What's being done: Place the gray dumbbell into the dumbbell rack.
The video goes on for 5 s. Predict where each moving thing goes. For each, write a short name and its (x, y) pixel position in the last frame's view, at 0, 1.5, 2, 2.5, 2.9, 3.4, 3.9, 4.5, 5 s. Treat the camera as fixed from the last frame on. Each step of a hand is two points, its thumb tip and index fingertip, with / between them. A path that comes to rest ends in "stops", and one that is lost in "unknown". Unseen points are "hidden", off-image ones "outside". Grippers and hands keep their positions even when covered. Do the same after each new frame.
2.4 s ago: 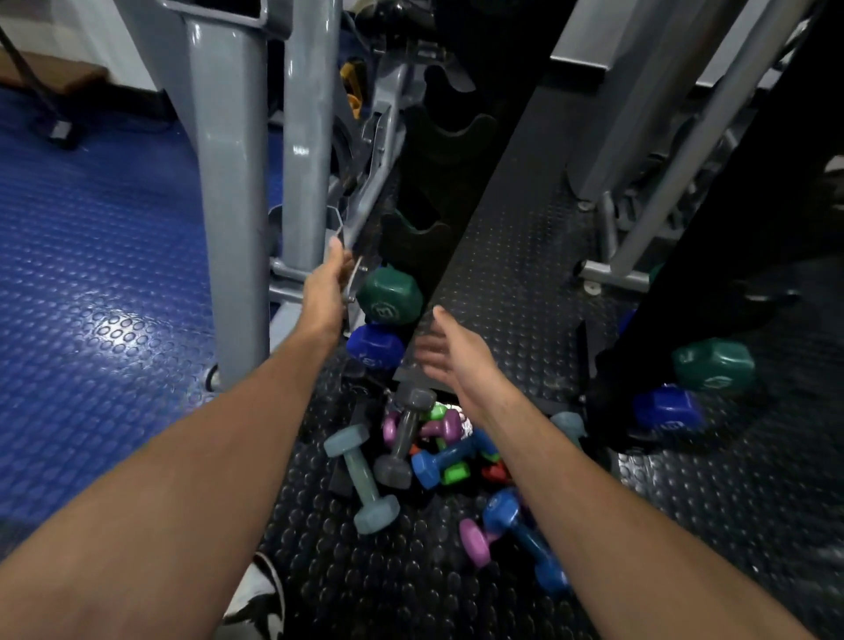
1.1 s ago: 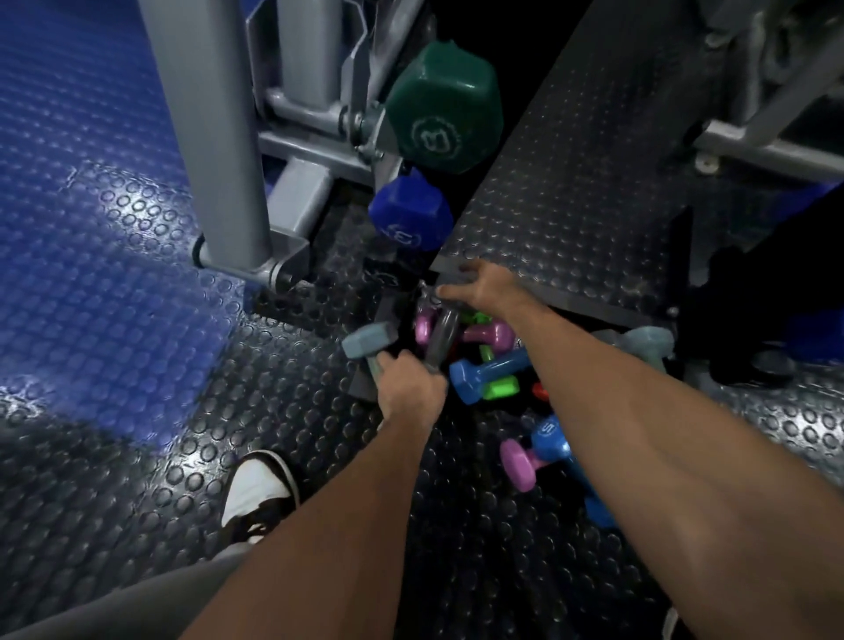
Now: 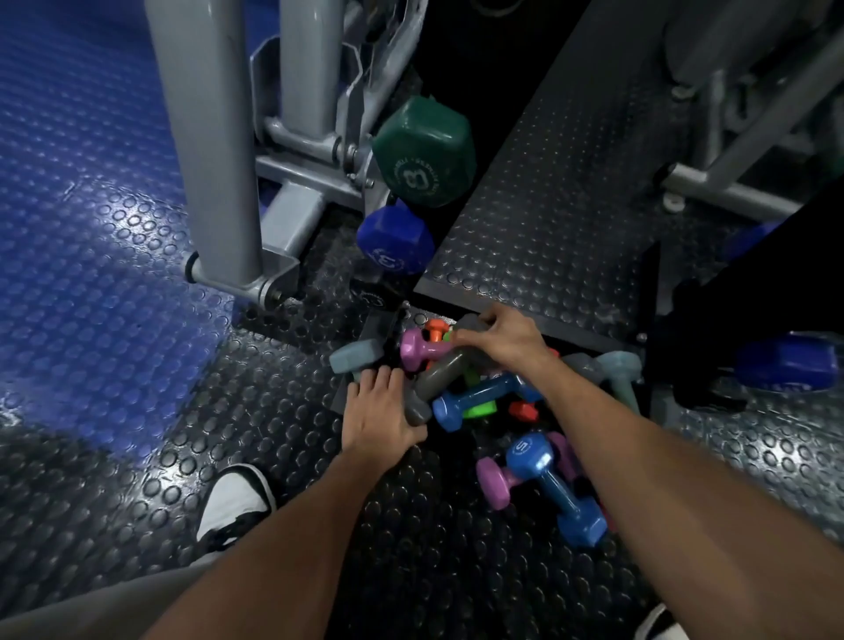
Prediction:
gray dumbbell: (446, 369) outside outside outside outside outside outside stops
gray dumbbell: hidden hidden hidden hidden hidden hidden (706, 480) (706, 480) (669, 425)
left hand: (426, 428)/(402, 384) outside outside outside outside outside (363, 186)/(376, 198) (496, 375)/(493, 364) (606, 377)/(583, 360)
right hand: (448, 337)/(476, 323) (480, 18)/(420, 95) outside/(392, 9) outside outside/(441, 9) outside/(481, 56) (603, 303)/(571, 320) (630, 435)/(629, 443) (575, 441)/(627, 446)

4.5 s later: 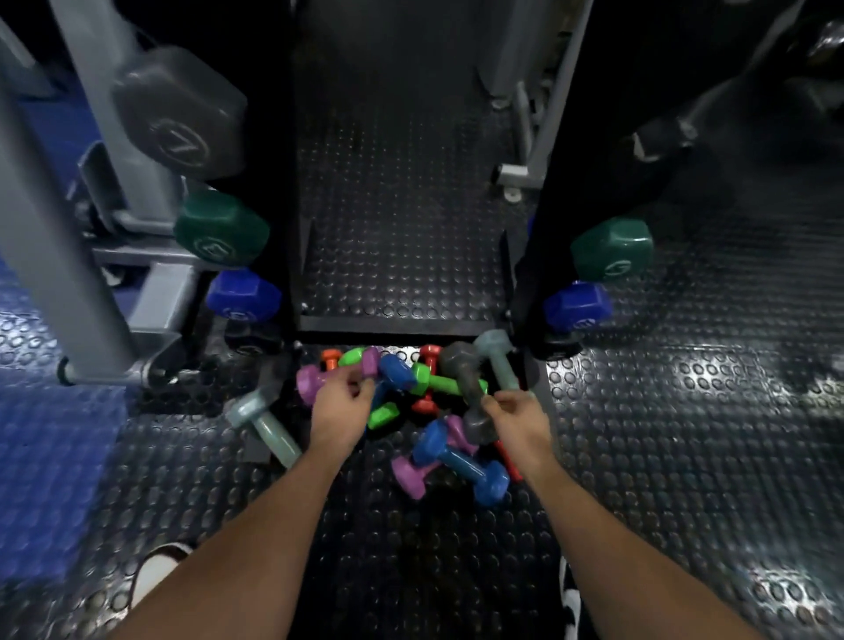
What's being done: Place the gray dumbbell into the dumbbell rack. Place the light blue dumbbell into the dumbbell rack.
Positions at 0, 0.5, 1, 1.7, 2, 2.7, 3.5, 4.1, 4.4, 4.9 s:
gray dumbbell: (470, 389) (489, 381) (489, 379) (515, 359) (577, 353) outside (744, 67) (679, 132) (668, 147) (668, 147)
left hand: (369, 383)/(367, 375) (475, 355)/(457, 346) (471, 358)/(454, 345) (472, 337)/(453, 331) (510, 333)/(494, 345) (785, 259)/(750, 268) (775, 110)/(746, 155) (670, 169)/(624, 197) (562, 283)/(536, 292) (438, 395)/(423, 391)
right hand: (486, 398)/(491, 405) (455, 418)/(503, 407) (458, 418)/(501, 407) (510, 404)/(542, 364) (579, 364)/(612, 312) outside outside/(675, 12) (722, 9)/(669, 38) (718, 176)/(674, 197) (568, 386)/(566, 397)

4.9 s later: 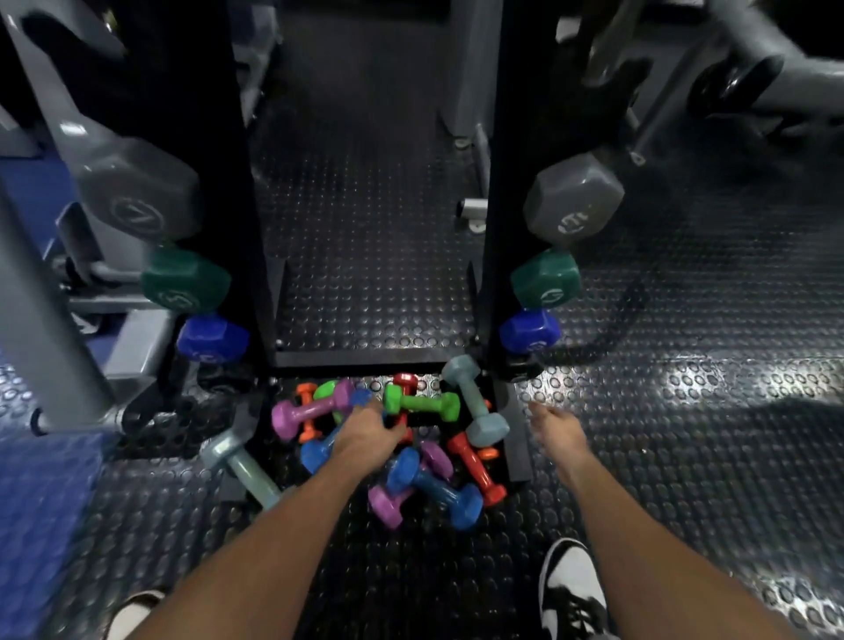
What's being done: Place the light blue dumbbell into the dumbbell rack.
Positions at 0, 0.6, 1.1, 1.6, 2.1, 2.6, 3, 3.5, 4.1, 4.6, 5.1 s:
light blue dumbbell: (473, 400) (480, 392) (481, 395) (502, 388) (604, 346) (825, 79) outside outside (630, 10) (627, 35) (613, 69)
left hand: (405, 423)/(391, 419) (461, 379)/(454, 368) (475, 375)/(460, 364) (469, 363)/(452, 356) (514, 329)/(504, 333) (715, 261)/(594, 217) (836, 46)/(641, 141) outside/(636, 99) outside/(581, 133) (711, 22)/(582, 149) (377, 345)/(387, 340)
right hand: (529, 407)/(531, 417) (462, 433)/(505, 420) (462, 432)/(501, 426) (497, 439)/(528, 394) (625, 379)/(664, 299) outside outside outside outside outside (676, 210)/(653, 204)

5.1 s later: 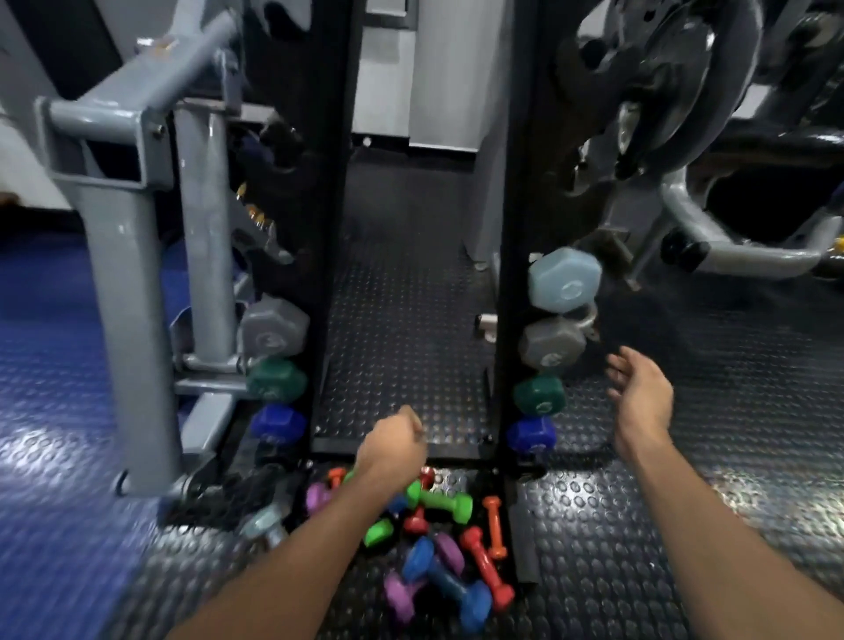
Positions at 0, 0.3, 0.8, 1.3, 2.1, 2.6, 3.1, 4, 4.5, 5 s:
light blue dumbbell: (270, 530) (270, 530) (284, 552) (293, 555) (280, 496) (213, 410) (197, 317) (243, 210) (261, 225) (283, 255)
left hand: (412, 437)/(418, 433) (325, 522)/(321, 518) (259, 533)/(247, 521) (290, 524)/(275, 510) (247, 490)/(227, 487) (164, 366)/(147, 386) (128, 251)/(125, 269) (210, 158)/(225, 168) (228, 138)/(268, 174) (263, 159)/(301, 182)
right hand: (626, 353)/(612, 346) (546, 470)/(538, 473) (395, 542)/(392, 535) (292, 579)/(300, 598) (302, 501)/(317, 494) (229, 432)/(266, 435) (199, 347)/(245, 342) (225, 227)/(243, 251) (244, 219)/(255, 248) (276, 236)/(275, 265)

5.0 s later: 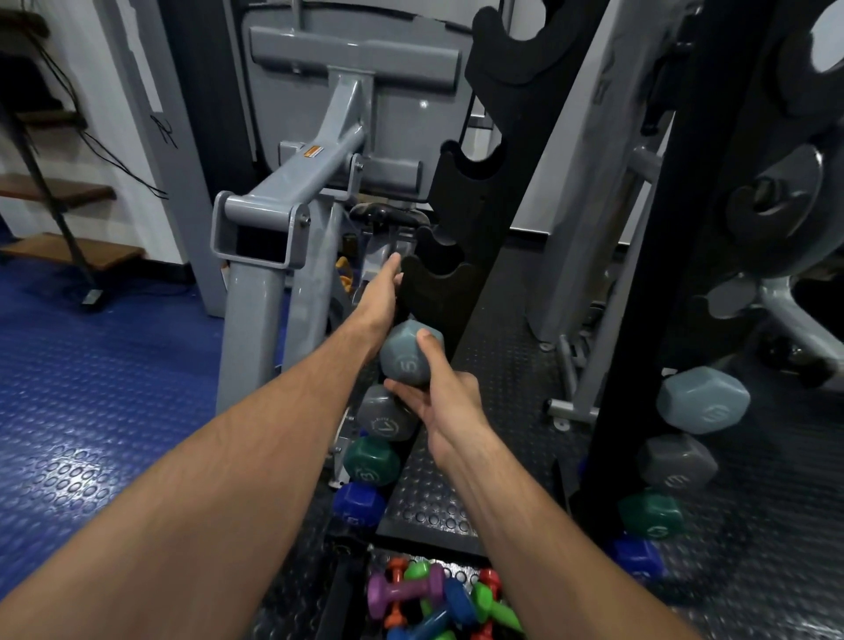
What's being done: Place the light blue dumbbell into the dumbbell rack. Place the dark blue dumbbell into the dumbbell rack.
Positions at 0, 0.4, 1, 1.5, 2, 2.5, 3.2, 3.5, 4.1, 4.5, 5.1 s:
dark blue dumbbell: outside outside outside outside outside outside outside outside outside (551, 633) (645, 552)
left hand: (404, 261)/(436, 283) (402, 283)/(425, 296) (379, 330)/(368, 315) (408, 441)/(368, 407) (467, 524)/(431, 482) (490, 625)/(471, 595) outside outside outside (525, 603)/(506, 596) (619, 507)/(580, 511)
right hand: (417, 334)/(409, 360) (424, 337)/(417, 371) (444, 391)/(448, 394) (501, 477)/(506, 455) (534, 534)/(539, 508) (540, 615)/(548, 607) outside outside outside outside (694, 558)/(711, 580)

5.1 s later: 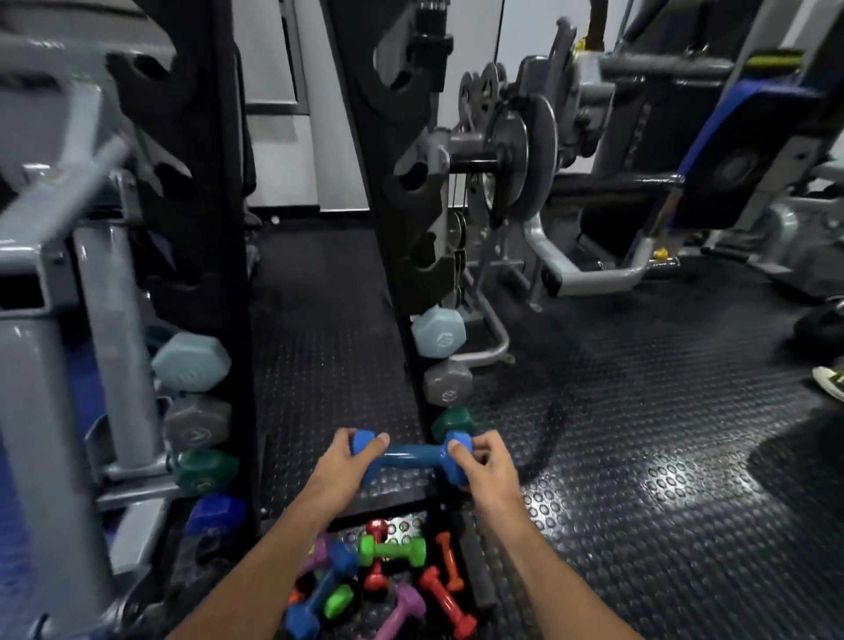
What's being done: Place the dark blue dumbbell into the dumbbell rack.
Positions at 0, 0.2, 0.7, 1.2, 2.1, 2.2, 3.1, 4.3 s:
dark blue dumbbell: (411, 455) (433, 421) (475, 290) (478, 228) (442, 227) (441, 230) (436, 237) (437, 253)
left hand: (389, 431)/(374, 444) (412, 429)/(390, 417) (467, 349)/(432, 343) (498, 256)/(460, 315) (451, 227)/(440, 292) (449, 229)/(439, 295) (455, 253)/(397, 242) (445, 291)/(409, 236)
right hand: (452, 446)/(464, 457) (475, 402)/(482, 413) (517, 243)/(508, 265) (481, 181)/(473, 200) (447, 208)/(434, 197) (447, 210)/(434, 198) (437, 230)/(416, 218) (430, 239)/(421, 221)

